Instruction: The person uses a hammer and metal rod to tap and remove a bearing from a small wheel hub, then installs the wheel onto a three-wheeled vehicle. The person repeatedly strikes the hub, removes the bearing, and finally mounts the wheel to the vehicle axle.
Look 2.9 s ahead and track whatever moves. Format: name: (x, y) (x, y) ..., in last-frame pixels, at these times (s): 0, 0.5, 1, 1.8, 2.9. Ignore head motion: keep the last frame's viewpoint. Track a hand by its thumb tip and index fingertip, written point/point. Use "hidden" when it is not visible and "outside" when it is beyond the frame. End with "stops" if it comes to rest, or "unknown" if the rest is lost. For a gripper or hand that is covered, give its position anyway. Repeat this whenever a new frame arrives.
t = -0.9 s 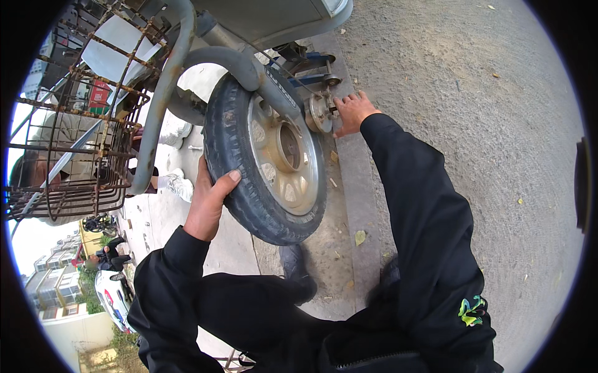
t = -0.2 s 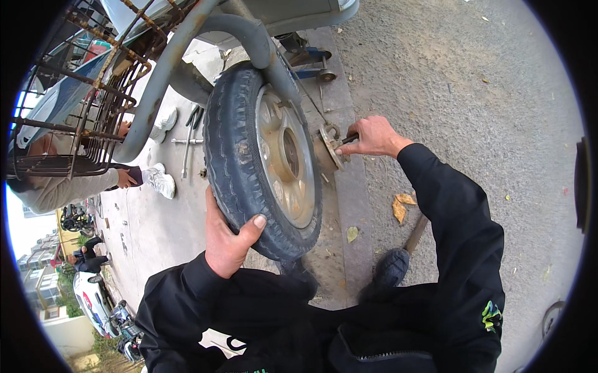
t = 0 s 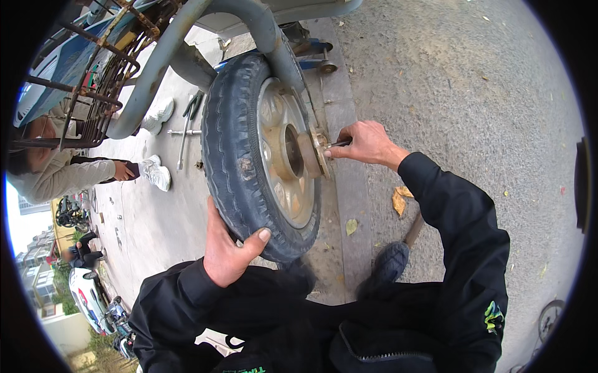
small wheel with black tire: (262, 157) (254, 161) (247, 159) (249, 158) (254, 149)
round metal drum brake plate: (317, 153) (310, 148) (315, 146) (308, 146) (305, 147)
left hand: (266, 231)/(235, 182) (258, 230)/(234, 179) (254, 223)/(231, 168) (256, 224)/(232, 167) (246, 223)/(229, 165)
right hand: (329, 156)/(346, 144) (329, 149)/(338, 145) (329, 148)/(334, 147) (330, 148)/(335, 141) (324, 136)/(324, 138)

